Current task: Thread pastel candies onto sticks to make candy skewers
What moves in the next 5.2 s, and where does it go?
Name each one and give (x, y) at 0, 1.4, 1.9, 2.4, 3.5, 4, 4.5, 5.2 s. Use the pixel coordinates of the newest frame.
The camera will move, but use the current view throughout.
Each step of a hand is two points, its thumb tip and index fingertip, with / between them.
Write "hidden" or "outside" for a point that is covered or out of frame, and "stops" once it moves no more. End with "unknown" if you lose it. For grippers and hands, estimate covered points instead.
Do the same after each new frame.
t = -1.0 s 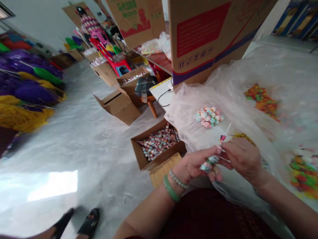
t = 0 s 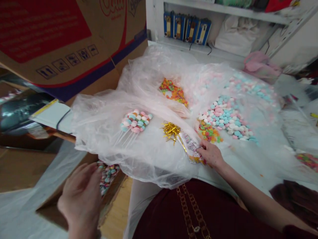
pastel candy skewer: hidden hidden (133, 130) (142, 151) (141, 161) (145, 156) stops
clear printed candy wrapper: (193, 147) (116, 161) (105, 163) (107, 156) (109, 158) (113, 158) stops
left hand: (101, 171)/(96, 168) (118, 155)/(120, 156) (109, 160)/(111, 159) (105, 154)/(106, 154) (114, 154)/(114, 154) (115, 156)/(115, 156) (116, 155)/(116, 154) (119, 155)/(120, 154)
right hand: (199, 149)/(200, 150) (125, 137)/(125, 139) (136, 138)/(137, 137) (161, 160)/(160, 162) (162, 161)/(159, 165) (164, 162)/(161, 163) (162, 159)/(161, 162) (164, 159)/(161, 161)

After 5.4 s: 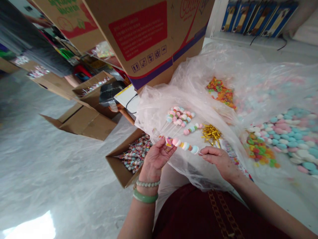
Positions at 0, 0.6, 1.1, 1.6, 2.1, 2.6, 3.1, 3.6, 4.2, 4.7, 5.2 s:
pastel candy skewer: (186, 146) (185, 148) (184, 146) (184, 145) (183, 144) (179, 146) (180, 145) (179, 145) (180, 145) (184, 144) (186, 141)
clear printed candy wrapper: (161, 139) (168, 139) (170, 138) (172, 136) (172, 134) (167, 137) (168, 136) (168, 135) (169, 132) (172, 135) (170, 130)
left hand: (165, 139)/(166, 138) (170, 137)/(171, 137) (174, 138)/(176, 139) (177, 138)/(180, 141) (179, 138)/(178, 135) (168, 131)/(176, 134) (171, 131)/(178, 135) (173, 133)/(180, 137) (171, 132)/(180, 136) (175, 133)/(174, 132) (178, 134)/(176, 137)
right hand: (203, 156)/(199, 157) (206, 155)/(201, 157) (202, 156)/(200, 158) (197, 158)/(196, 162) (194, 159)/(195, 161) (194, 160)/(194, 159) (190, 155)/(193, 160) (190, 157)/(191, 162) (190, 159)/(190, 164) (196, 154)/(197, 158) (199, 152)/(198, 155)

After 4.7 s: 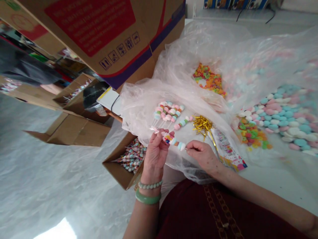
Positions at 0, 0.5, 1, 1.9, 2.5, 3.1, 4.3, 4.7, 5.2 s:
pastel candy skewer: (173, 141) (175, 138) (175, 141) (179, 138) (177, 142) (177, 142) (178, 136) (175, 138) (178, 133)
clear printed candy wrapper: (158, 134) (156, 129) (156, 131) (160, 130) (160, 130) (159, 132) (168, 130) (166, 133) (170, 128)
left hand: (162, 132)/(161, 131) (165, 132)/(163, 135) (164, 130)/(165, 127) (167, 128)/(174, 132) (165, 129)/(172, 133) (165, 130)/(172, 132) (178, 132)/(181, 131) (171, 129)/(177, 130) (176, 130)/(182, 131)
right hand: (187, 150)/(188, 154) (190, 147)/(189, 150) (190, 148)/(189, 150) (191, 146)/(192, 149) (189, 154)/(193, 154) (189, 154)/(190, 156) (186, 148)/(189, 151) (187, 148)/(186, 152) (187, 143)/(189, 148)

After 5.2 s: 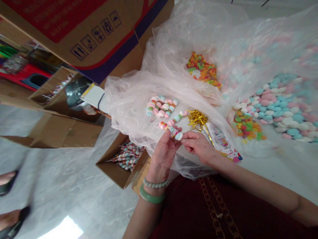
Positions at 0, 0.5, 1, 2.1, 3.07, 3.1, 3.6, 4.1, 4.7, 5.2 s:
pastel candy skewer: (172, 131) (168, 136) (170, 134) (162, 127) (158, 136) (159, 138) (186, 130) (176, 128) (181, 127) (184, 129)
clear printed candy wrapper: (163, 125) (161, 133) (161, 131) (158, 124) (157, 136) (158, 137) (187, 128) (176, 128) (181, 127) (184, 129)
left hand: (169, 128)/(176, 128) (159, 127)/(167, 129) (164, 127)/(169, 127) (175, 131)/(174, 135) (175, 136)/(179, 137) (176, 137)/(181, 137) (192, 148)/(192, 157) (175, 141)/(174, 146) (181, 140)/(180, 145) (183, 140)/(182, 145)
right hand: (181, 141)/(184, 145) (180, 144)/(182, 147) (182, 142)/(182, 146) (183, 142)/(180, 143) (176, 145)/(175, 149) (176, 145)/(176, 150) (185, 145)/(184, 141) (207, 132)/(204, 135) (209, 135)/(208, 136) (212, 132)/(212, 136)

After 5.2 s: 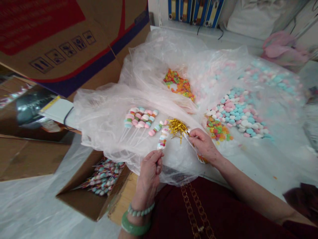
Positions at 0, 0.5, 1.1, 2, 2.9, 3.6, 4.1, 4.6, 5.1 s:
pastel candy skewer: (163, 138) (165, 138) (178, 142) (153, 175) (57, 202) hidden hidden hidden hidden
clear printed candy wrapper: (163, 138) (165, 138) (178, 142) (153, 175) (57, 202) hidden hidden hidden hidden
short pastel candy skewer: (157, 129) (157, 129) (157, 129) (157, 129) (155, 129) (175, 139) (177, 140) (171, 145) (170, 148)
gold twist tie: (185, 133) (165, 151) (164, 149) (149, 152) hidden hidden hidden hidden hidden
pink marshmallow candy: (166, 123) (166, 123) (166, 123) (166, 123) (166, 123) (161, 119) (167, 128) (163, 137) (161, 140)
left hand: (163, 150)/(163, 155) (166, 150)/(165, 157) (170, 152)/(173, 157) (143, 152)/(159, 156) (72, 183)/(61, 178) (161, 118)/(163, 120) (167, 125)/(165, 129) (164, 136)/(164, 133) (162, 140)/(162, 137)
right hand: (190, 139)/(190, 142) (170, 152)/(167, 156) (170, 161)/(165, 152) (152, 159)/(156, 162) (145, 144)/(148, 144) (187, 153)/(180, 148) (193, 151)/(193, 155) (186, 156)/(187, 161) (184, 160)/(186, 165)

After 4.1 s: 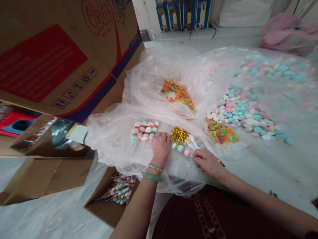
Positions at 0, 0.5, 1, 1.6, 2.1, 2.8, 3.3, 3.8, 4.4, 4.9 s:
short pastel candy skewer: (181, 149) (175, 155) (174, 157) (174, 156) (174, 158) (174, 158) (174, 158) (175, 157) (173, 156) (172, 158)
pink marshmallow candy: (170, 137) (165, 148) (164, 151) hidden hidden hidden hidden hidden hidden hidden
left hand: (169, 135)/(168, 139) (164, 149)/(165, 144) (163, 153)/(164, 148) (163, 152)/(166, 146) (163, 155)/(164, 148) (162, 152)/(163, 147) (161, 152)/(163, 148) (163, 152)/(165, 147) (158, 151)/(166, 149) (161, 152)/(167, 155)
right hand: (196, 159)/(197, 164) (189, 166)/(191, 171) (188, 170)/(190, 175) (187, 168)/(187, 169) (185, 170)/(186, 171) (188, 168)/(190, 172) (187, 169)/(189, 172) (187, 167)/(190, 172) (183, 166)/(185, 170) (181, 169)/(183, 171)

